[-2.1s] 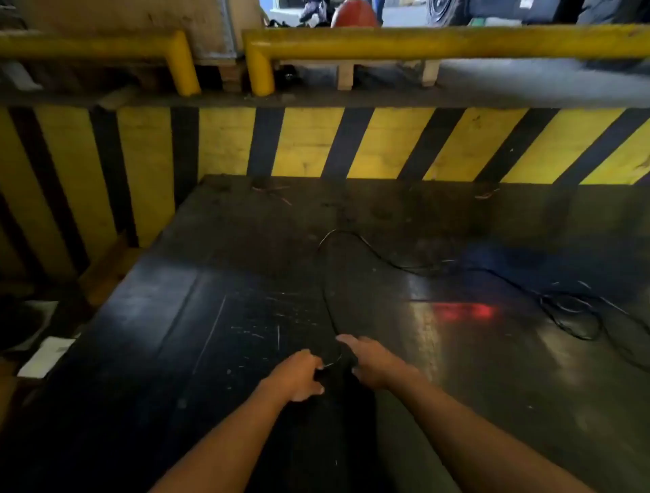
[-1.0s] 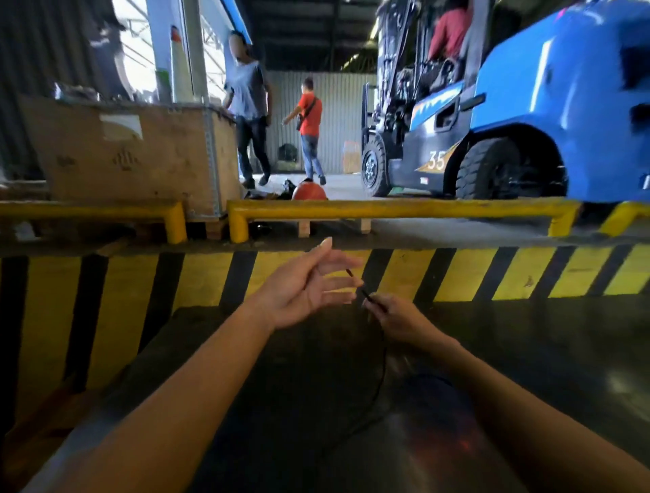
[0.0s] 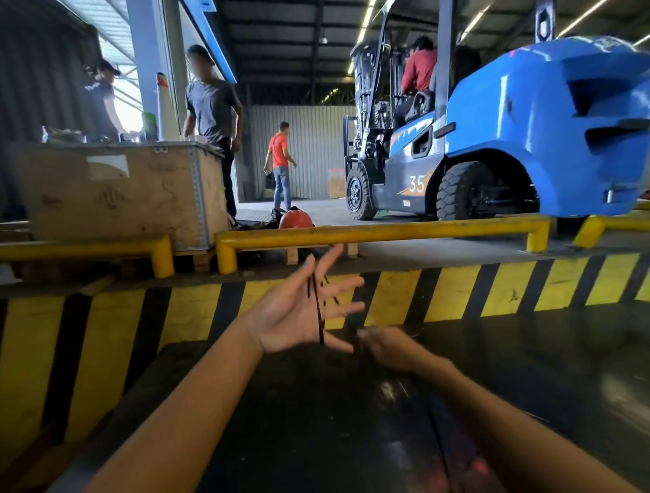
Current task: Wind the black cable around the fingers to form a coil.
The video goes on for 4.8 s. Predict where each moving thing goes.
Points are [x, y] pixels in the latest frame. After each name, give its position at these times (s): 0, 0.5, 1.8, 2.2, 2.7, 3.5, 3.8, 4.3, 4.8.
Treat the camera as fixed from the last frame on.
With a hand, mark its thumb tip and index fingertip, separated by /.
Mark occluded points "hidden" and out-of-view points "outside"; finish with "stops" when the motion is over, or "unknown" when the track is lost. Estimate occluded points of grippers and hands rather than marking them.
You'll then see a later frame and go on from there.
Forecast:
black cable: [321, 320] [337, 318] [327, 285] [305, 350] [314, 308] [306, 313] [326, 380] [323, 343] [348, 348]
left hand: [321, 262]/[346, 251] [330, 306]/[340, 298] [317, 239]/[337, 228] [330, 323]/[333, 323] [324, 278]/[328, 263] [317, 286]/[316, 271] [338, 364]/[348, 367] [332, 315]/[342, 308] [347, 312]/[370, 312]
right hand: [356, 333]/[359, 351] [378, 280]/[380, 286] [334, 354]/[335, 362] [366, 295]/[368, 300] [323, 394]/[328, 407] [339, 381]/[340, 389] [384, 317]/[385, 321] [358, 380]/[361, 386] [358, 382]/[352, 378]

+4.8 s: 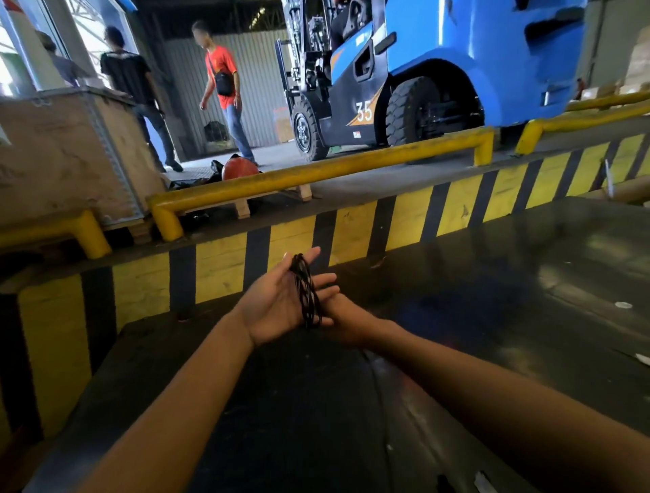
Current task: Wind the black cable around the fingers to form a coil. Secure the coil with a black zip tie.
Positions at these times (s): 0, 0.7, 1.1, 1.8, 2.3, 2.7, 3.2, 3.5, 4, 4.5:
black cable: [306, 292] [296, 345] [276, 282] [309, 297] [305, 365] [317, 372] [357, 392] [409, 391] outside outside
left hand: [291, 256]/[317, 250] [304, 303]/[330, 311] [264, 248]/[284, 237] [293, 257]/[324, 253] [316, 322]/[333, 346] [329, 321]/[325, 361] [367, 341]/[369, 375] [411, 340]/[417, 370] [415, 458]/[407, 484] [375, 465]/[387, 457]
right hand: [317, 323]/[311, 320] [325, 268]/[331, 272] [295, 365]/[306, 387] [310, 376]/[313, 386] [330, 335]/[326, 341] [340, 332]/[334, 339] [377, 342]/[374, 348] [422, 352]/[420, 356] [449, 465]/[453, 462] outside/[446, 478]

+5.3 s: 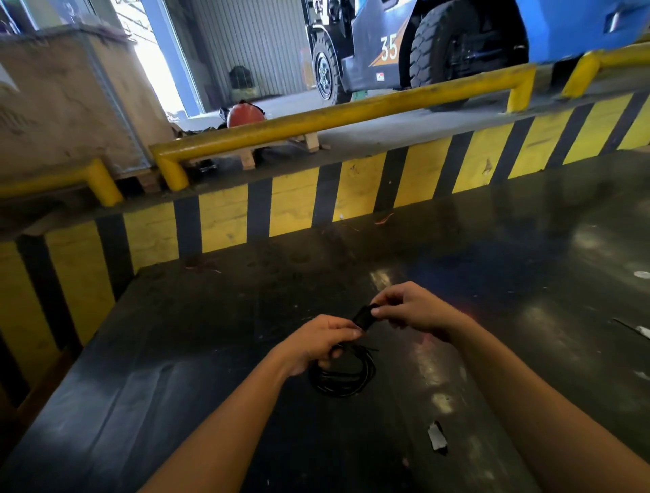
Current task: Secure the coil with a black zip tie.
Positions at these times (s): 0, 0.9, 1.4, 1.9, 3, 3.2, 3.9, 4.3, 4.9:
black cable: [341, 370] [346, 333] [354, 327] [361, 328] [375, 323] [370, 324] [371, 326] [372, 337] [375, 396]
black-and-white tape strip: [365, 317] [369, 297] [374, 286] [386, 274] [384, 288] [382, 289] [375, 296] [383, 307] [397, 393]
left hand: [357, 333]/[368, 335] [359, 290]/[363, 307] [363, 285]/[371, 299] [372, 286]/[381, 282] [371, 278]/[386, 277] [365, 279]/[379, 278] [366, 283]/[381, 288] [371, 282]/[372, 308] [377, 384]/[372, 369]
right hand: [374, 311]/[369, 311] [373, 294]/[371, 293] [387, 283]/[390, 281] [399, 272]/[394, 266] [385, 279]/[380, 268] [376, 311]/[370, 279] [374, 291]/[371, 282] [386, 298]/[383, 299] [429, 364]/[430, 380]

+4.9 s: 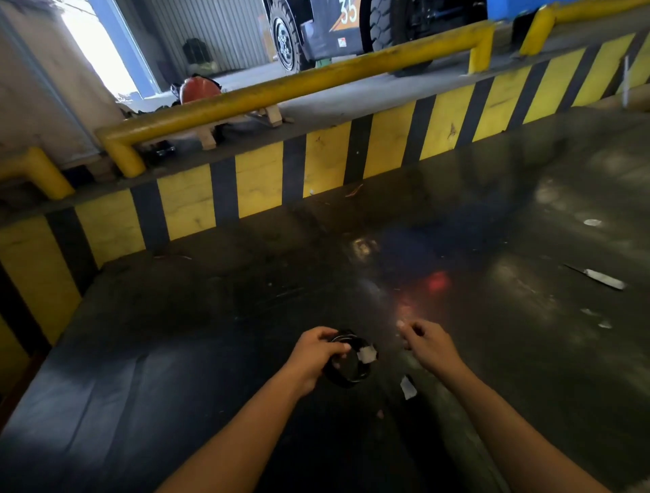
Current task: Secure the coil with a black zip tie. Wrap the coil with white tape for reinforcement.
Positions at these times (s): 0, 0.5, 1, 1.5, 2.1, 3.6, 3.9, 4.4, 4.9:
black cable: [347, 359] [347, 369] [359, 314] [358, 298] [360, 291] [345, 271] [358, 256] [360, 251] [363, 252]
black-and-white tape strip: [368, 354] [366, 358] [380, 312] [378, 297] [381, 291] [361, 274] hidden hidden hidden
black-and-white tape strip: [408, 387] [407, 383] [369, 267] [362, 254] [389, 226] [356, 238] hidden hidden hidden
left hand: [348, 347]/[344, 334] [347, 345]/[345, 326] [366, 281]/[372, 282] [360, 263]/[370, 265] [365, 253]/[373, 261] [350, 226]/[355, 229] [360, 254]/[346, 229] [348, 250]/[342, 229] [356, 248]/[361, 224]
right hand: [397, 324]/[398, 338] [405, 378]/[416, 396] [373, 269]/[373, 264] [371, 264]/[363, 253] [396, 230]/[402, 217] [353, 253]/[353, 248] [373, 236]/[373, 237] [373, 237]/[381, 227] [366, 240]/[362, 236]

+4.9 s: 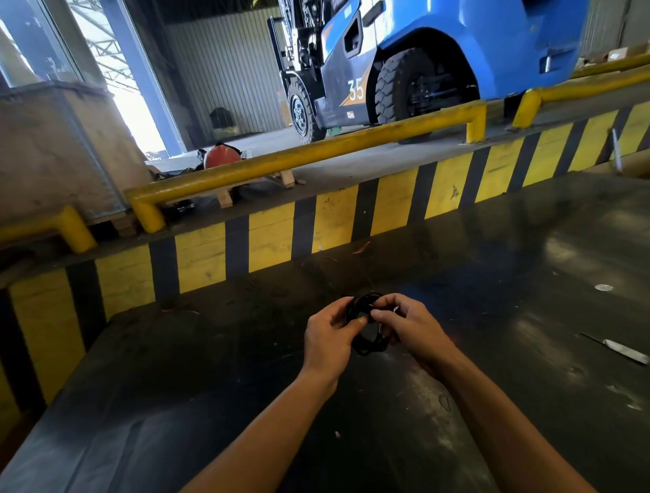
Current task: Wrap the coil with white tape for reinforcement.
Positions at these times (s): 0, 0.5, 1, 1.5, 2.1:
black cable: [369, 323] [363, 332] [382, 353] [385, 363] [364, 366]
black-and-white tape strip: hidden [381, 346] [388, 374] [392, 386] [357, 393]
black-and-white tape strip: hidden [379, 315] [386, 320] [389, 340] [388, 343]
left hand: [362, 318]/[366, 296] [359, 329]/[342, 287] [368, 340]/[363, 287] [374, 349]/[368, 294] [363, 376]/[357, 351]
right hand: [372, 310]/[368, 307] [364, 322]/[365, 319] [372, 324]/[376, 322] [376, 324]/[386, 327] [383, 327]/[383, 334]

